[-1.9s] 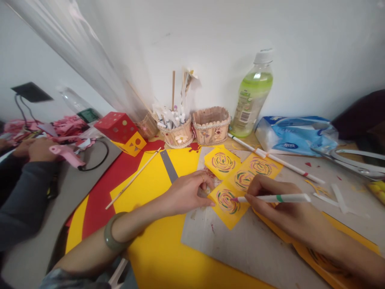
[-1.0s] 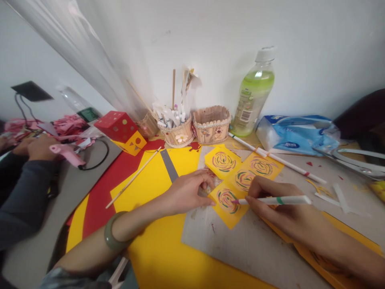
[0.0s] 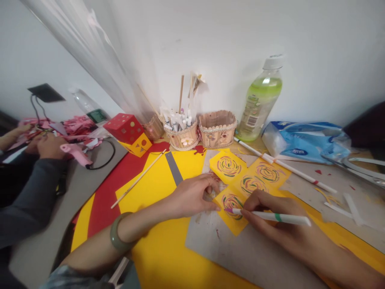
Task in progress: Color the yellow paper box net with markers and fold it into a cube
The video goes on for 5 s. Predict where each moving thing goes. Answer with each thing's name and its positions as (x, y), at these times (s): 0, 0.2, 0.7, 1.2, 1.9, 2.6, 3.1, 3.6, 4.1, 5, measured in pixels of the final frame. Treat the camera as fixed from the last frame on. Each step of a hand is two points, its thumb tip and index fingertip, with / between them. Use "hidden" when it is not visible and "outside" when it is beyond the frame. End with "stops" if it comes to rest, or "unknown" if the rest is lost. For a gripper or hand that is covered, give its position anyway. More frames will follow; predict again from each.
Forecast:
white marker with green band and magenta tip: (272, 217) (271, 217) (268, 217) (272, 218) (272, 217) (273, 218) (276, 217) (282, 213) (287, 208) (286, 210)
right hand: (243, 208)/(251, 220) (243, 208)/(252, 221) (243, 208)/(252, 221) (245, 211)/(260, 225) (244, 208)/(254, 220) (248, 210)/(258, 223) (251, 210)/(263, 223) (257, 208)/(269, 221) (259, 199)/(268, 212) (257, 202)/(267, 215)

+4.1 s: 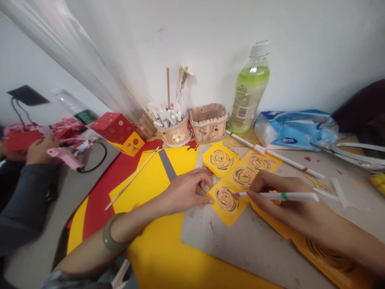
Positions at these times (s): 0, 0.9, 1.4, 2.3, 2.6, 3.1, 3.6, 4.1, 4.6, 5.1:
yellow paper box net with drawings: (244, 177) (244, 177) (244, 177) (244, 177) (244, 177) (244, 177) (244, 177) (249, 180) (253, 184) (258, 180)
white marker with green band and magenta tip: (276, 196) (275, 198) (294, 187) (294, 219) (294, 218) (296, 222) (296, 223) (376, 165) outside outside
left hand: (212, 203)/(211, 188) (212, 202)/(211, 188) (212, 203)/(211, 188) (212, 203)/(210, 190) (213, 203)/(210, 189) (212, 203)/(210, 190) (212, 203)/(209, 190) (209, 187)/(208, 188) (214, 185)/(219, 186) (230, 169)/(227, 171)
right hand: (249, 189)/(258, 201) (248, 192)/(258, 204) (259, 184)/(270, 196) (265, 206)/(273, 218) (264, 205)/(273, 218) (265, 209)/(275, 223) (264, 211)/(273, 225) (340, 157)/(331, 158) (348, 152)/(328, 153) (364, 146)/(350, 150)

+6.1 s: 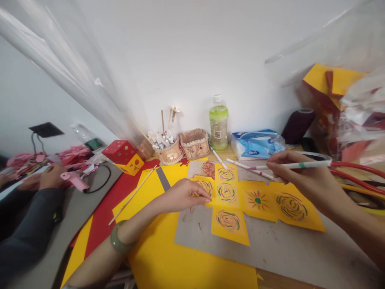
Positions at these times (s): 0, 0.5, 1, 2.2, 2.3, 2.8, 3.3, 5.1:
white marker with green band and magenta tip: (290, 166) (252, 189) (249, 190) (251, 193) (249, 194) (252, 193) (263, 183) hidden
left hand: (208, 202)/(211, 202) (217, 216)/(217, 207) (219, 215)/(218, 204) (219, 214)/(217, 204) (218, 215)/(217, 205) (219, 213)/(218, 204) (210, 209)/(219, 183) unknown
right hand: (266, 163)/(268, 167) (239, 185)/(245, 193) (235, 187)/(240, 196) (236, 187)/(241, 197) (237, 187)/(241, 197) (239, 186)/(245, 195) (247, 179)/(250, 189) unknown

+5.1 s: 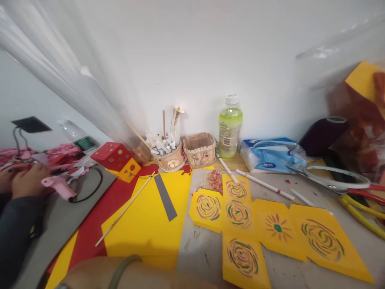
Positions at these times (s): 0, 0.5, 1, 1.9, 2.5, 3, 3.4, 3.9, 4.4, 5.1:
white marker with green band and magenta tip: hidden hidden (290, 234) (173, 136) (172, 126) (175, 133) (174, 145) hidden hidden hidden
white marker with pink band and pink tip: hidden hidden hidden hidden hidden hidden hidden (136, 105) (223, 163) outside
small white marker cap: hidden hidden hidden hidden hidden hidden hidden (155, 113) (261, 153) (281, 258)

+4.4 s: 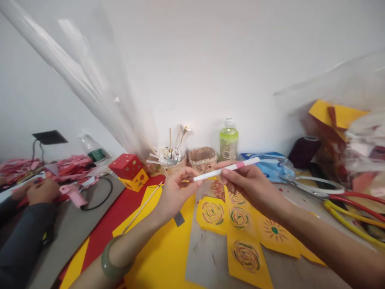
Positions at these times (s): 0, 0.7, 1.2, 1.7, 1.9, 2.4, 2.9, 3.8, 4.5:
white marker with pink band and pink tip: (226, 169) (307, 283) (316, 226) (333, 213) (312, 203) (264, 215) (262, 220) (262, 216) (266, 215)
small white marker cap: (251, 161) (270, 237) (248, 235) (232, 234) (233, 243) (237, 247) stops
left hand: (203, 182)/(199, 179) (247, 226)/(263, 219) (265, 228)/(250, 224) (229, 232)/(223, 242) (236, 247)/(231, 244) (238, 251)/(233, 241) (234, 245)/(232, 239) stops
right hand: (220, 171)/(214, 172) (266, 244)/(295, 283) (284, 207)/(271, 232) (308, 195)/(297, 206) (281, 190)/(283, 206) (239, 208)/(252, 216) (237, 213)/(249, 222) (239, 208)/(251, 218) (241, 208)/(252, 217)

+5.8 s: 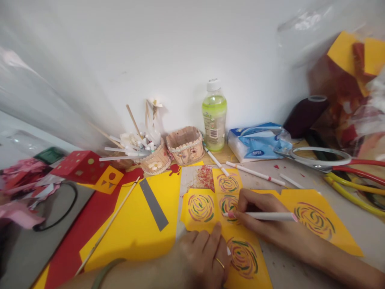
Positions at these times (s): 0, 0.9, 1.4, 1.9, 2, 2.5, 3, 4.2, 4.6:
white marker with pink band and pink tip: (263, 216) (272, 221) (324, 229) (300, 257) (299, 258) (315, 254) (314, 251) (292, 211) (297, 217)
right hand: (231, 210)/(246, 219) (244, 219)/(257, 225) (274, 209)/(292, 227) (261, 231)/(278, 255) (259, 234)/(277, 256) (270, 226)/(286, 247) (271, 223)/(284, 243) (260, 200)/(275, 209) (265, 205)/(280, 215)

